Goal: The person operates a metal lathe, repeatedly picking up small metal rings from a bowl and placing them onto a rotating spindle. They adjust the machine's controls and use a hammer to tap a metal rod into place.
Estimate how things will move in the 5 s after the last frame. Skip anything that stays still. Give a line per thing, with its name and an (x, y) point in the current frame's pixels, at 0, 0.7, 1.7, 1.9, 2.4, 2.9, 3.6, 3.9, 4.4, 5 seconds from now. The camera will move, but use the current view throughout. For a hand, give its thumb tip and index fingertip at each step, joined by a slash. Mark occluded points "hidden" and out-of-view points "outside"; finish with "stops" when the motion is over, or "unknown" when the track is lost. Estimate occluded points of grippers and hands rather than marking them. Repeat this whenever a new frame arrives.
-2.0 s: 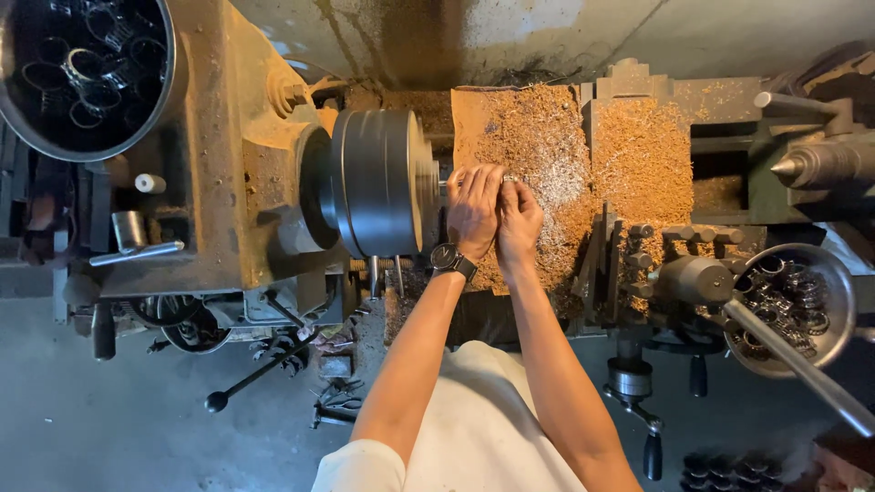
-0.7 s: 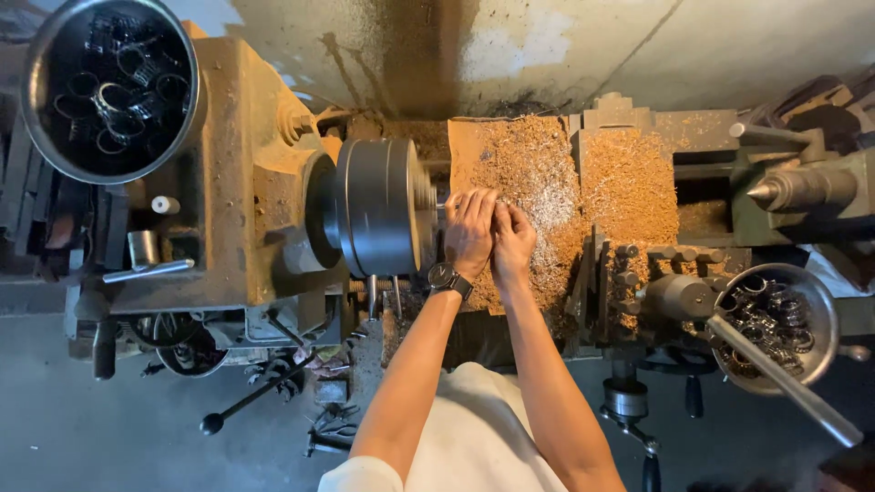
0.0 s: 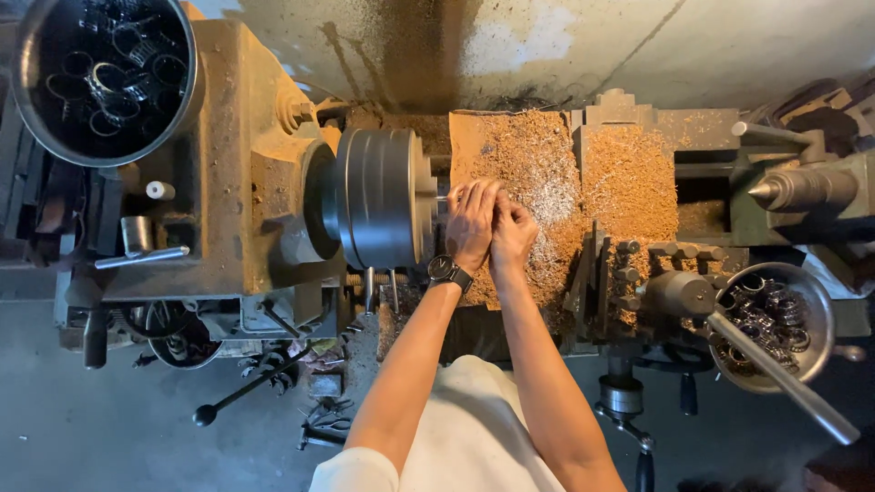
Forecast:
slotted metal ring: hidden hidden (545, 282) (539, 295) (536, 298) (522, 289) (14, 50) hidden hidden hidden
left hand: (496, 199)/(497, 179) (496, 201)/(497, 179) (508, 286)/(509, 273) (517, 302)/(518, 289) (518, 311)/(519, 293) (501, 295)/(505, 279) (75, 49)/(0, 10) (48, 10)/outside (602, 389)/(614, 379) (618, 381)/(626, 371)
right hand: (503, 195)/(493, 201) (503, 194)/(493, 199) (528, 290)/(552, 268) (528, 302)/(558, 283) (528, 307)/(551, 291) (519, 308)/(541, 291) (474, 273)/(471, 268) (479, 291)/(482, 281) (727, 457)/(722, 457) (760, 303)/(761, 283)

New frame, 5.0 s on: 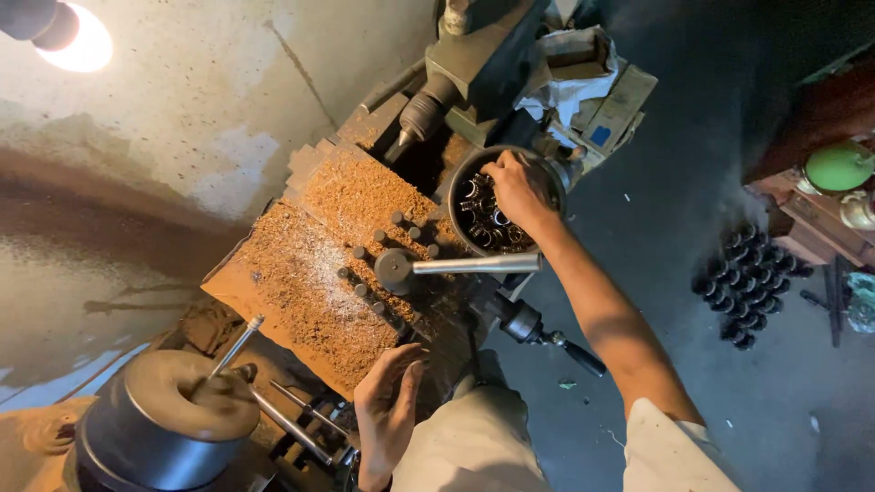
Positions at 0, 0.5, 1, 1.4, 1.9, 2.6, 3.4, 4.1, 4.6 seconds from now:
slotted metal ring: hidden hidden (306, 296) (275, 315) hidden hidden hidden (272, 317) (273, 317)
left hand: (418, 365)/(420, 351) (354, 370)/(353, 359) (281, 358)/(243, 353) (272, 332)/(255, 314) (260, 330)/(247, 317) stops
right hand: (498, 184)/(483, 173) (582, 207)/(585, 191) (287, 305)/(287, 287) (277, 320)/(275, 308) (279, 314)/(280, 312) stops

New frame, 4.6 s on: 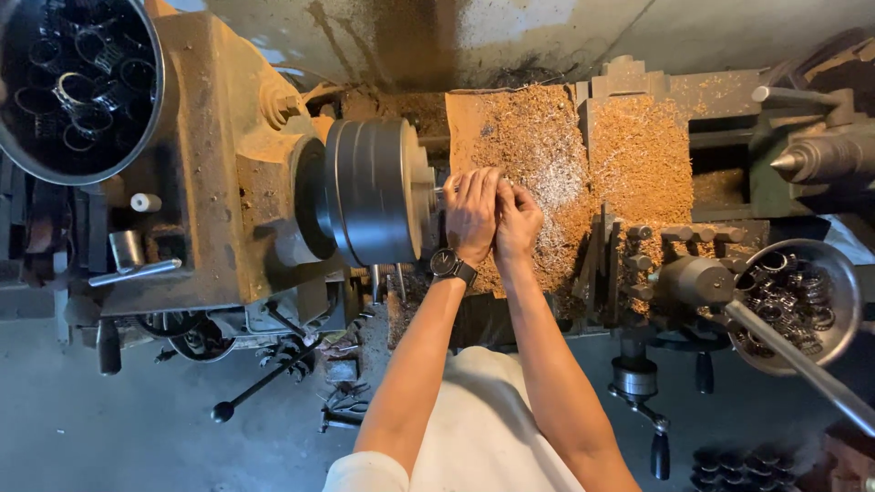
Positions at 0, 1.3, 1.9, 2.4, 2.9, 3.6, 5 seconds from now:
slotted metal ring: (503, 183) (534, 249) (529, 288) (697, 409) hidden hidden hidden
small black switch lever: (287, 321) (287, 321) (287, 321) hidden hidden (263, 326) (272, 336)
left hand: (496, 187)/(496, 166) (508, 273)/(508, 257) (511, 296)/(512, 285) (529, 297)/(529, 284) (592, 326)/(595, 314) (287, 324)/(265, 320) (439, 337)/(454, 314)
right hand: (503, 184)/(496, 184) (531, 255)/(542, 236) (521, 299)/(540, 277) (668, 388)/(688, 379) (744, 350)/(765, 344) (426, 390)/(420, 377) (617, 365)/(626, 359)

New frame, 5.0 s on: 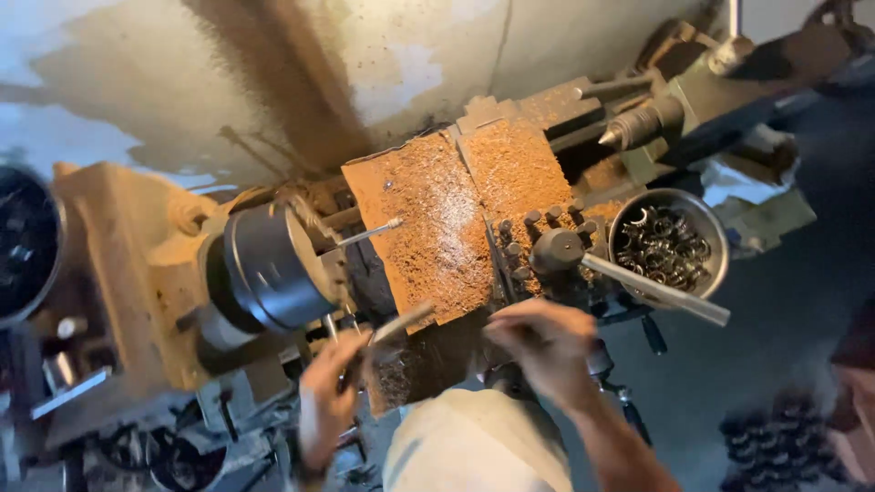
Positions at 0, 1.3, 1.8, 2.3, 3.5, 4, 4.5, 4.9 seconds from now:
T-handle socket wrench: (383, 335) (485, 173) (531, 193) (566, 216) (493, 211) (538, 234) stops
lathe cutting tool bit: (498, 260) (498, 260) (498, 260) (498, 260) (498, 260) (504, 251) (478, 258) (431, 331)
left hand: (365, 362)/(367, 335) (547, 325)/(511, 271) (458, 341)/(456, 318) (467, 324)/(468, 301) (502, 315)/(511, 302) (495, 241)/(505, 229) (469, 257)/(477, 255) (431, 337)/(435, 327)
right hand: (494, 328)/(496, 320) (475, 188)/(472, 146) (504, 237)/(525, 174) (549, 240)/(568, 222) (465, 261)/(456, 237) (637, 423)/(634, 411) (516, 393)/(517, 384) (459, 342)/(458, 324)

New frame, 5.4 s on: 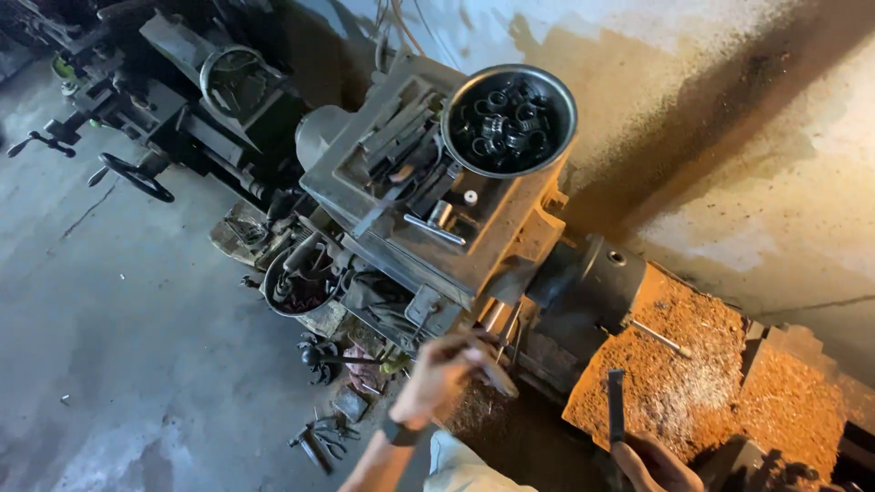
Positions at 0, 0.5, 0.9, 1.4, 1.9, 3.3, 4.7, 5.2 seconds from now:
steel bowl of dark rings: (509, 120) (509, 120) (509, 120) (509, 120) (509, 120) (286, 125) (616, 138) (527, 123)
lathe cutting tool bit: (615, 407) (557, 433) (563, 442) (555, 440) (563, 352) hidden hidden hidden
flat metal shim: (495, 373) (436, 218) (437, 163) (452, 169) (438, 181) hidden hidden hidden
left hand: (478, 350)/(491, 343) (440, 223)/(441, 196) (446, 174)/(436, 156) (461, 173)/(453, 160) (467, 255)/(473, 238) (233, 171)/(240, 192) (497, 123)/(500, 118) (441, 111)/(437, 108)
right hand: (619, 446)/(622, 437) (567, 466)/(570, 460) (564, 478)/(567, 473) (564, 473)/(569, 473) (559, 384)/(561, 392) (414, 174)/(421, 191) (665, 180)/(664, 180) (567, 158)/(567, 157)

